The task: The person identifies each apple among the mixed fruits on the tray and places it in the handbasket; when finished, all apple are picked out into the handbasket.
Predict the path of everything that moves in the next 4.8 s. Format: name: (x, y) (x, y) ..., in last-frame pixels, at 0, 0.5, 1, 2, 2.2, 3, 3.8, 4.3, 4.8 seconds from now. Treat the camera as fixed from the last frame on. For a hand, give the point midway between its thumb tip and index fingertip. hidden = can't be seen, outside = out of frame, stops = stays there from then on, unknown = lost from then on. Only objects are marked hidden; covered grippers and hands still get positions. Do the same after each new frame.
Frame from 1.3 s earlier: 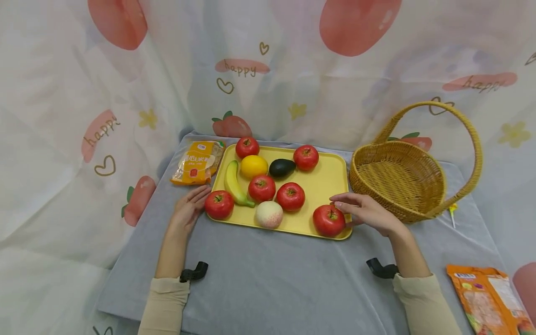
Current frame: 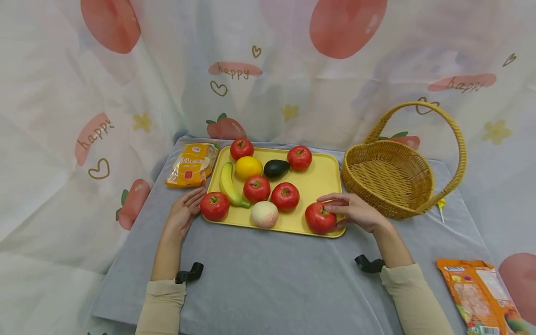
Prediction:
red apple: (320, 218) (328, 212) (334, 201) (354, 165) (356, 163) (362, 157) (362, 159) (361, 163) (361, 168)
right hand: (332, 205) (340, 199) (346, 188) (370, 154) (371, 151) (374, 144) (373, 146) (372, 150) (371, 158)

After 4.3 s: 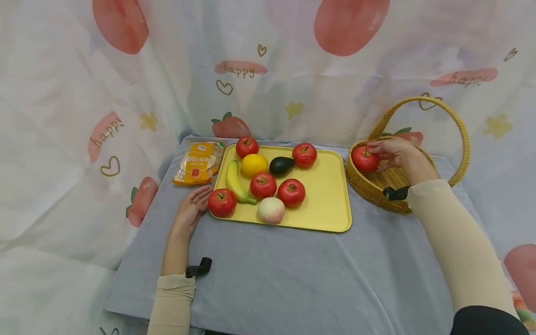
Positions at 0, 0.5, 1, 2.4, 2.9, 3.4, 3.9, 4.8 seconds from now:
right hand: (376, 146) (375, 154) (384, 135) (346, 149) (326, 160) (315, 171) (306, 180) (304, 182)

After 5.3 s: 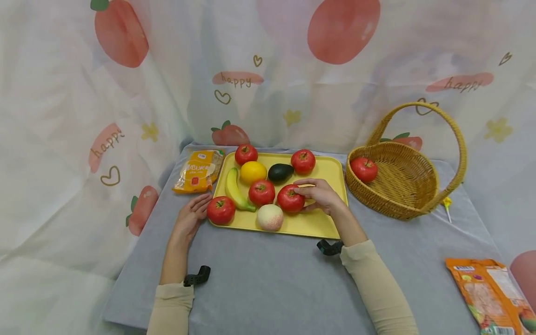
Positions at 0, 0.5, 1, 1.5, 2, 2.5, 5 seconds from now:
red apple: (291, 198) (298, 191) (307, 185) (320, 175) (339, 166) (355, 157) (384, 162)
right hand: (303, 187) (310, 179) (319, 173) (333, 164) (352, 154) (368, 145) (408, 148)

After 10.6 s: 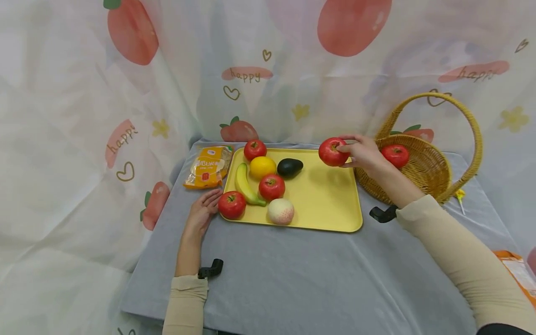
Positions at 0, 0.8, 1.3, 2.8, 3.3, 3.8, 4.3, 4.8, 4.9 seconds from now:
red apple: (333, 152) (360, 154) (379, 159) (395, 179) stops
right hand: (346, 142) (374, 143) (390, 146) (400, 173) (402, 172) (397, 155) (381, 148) (349, 153) (342, 154)

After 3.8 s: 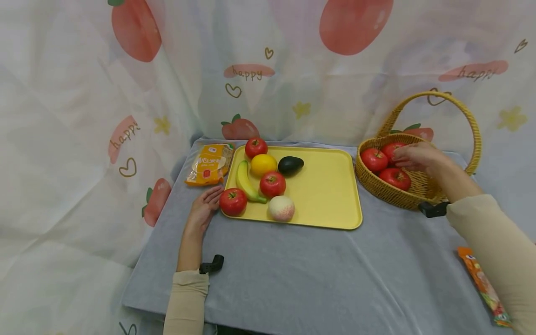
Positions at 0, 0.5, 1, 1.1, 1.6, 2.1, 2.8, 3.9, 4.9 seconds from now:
right hand: (398, 154) (381, 146) (349, 151) (343, 153) (311, 164) (298, 169) (292, 174) (287, 177) (292, 174)

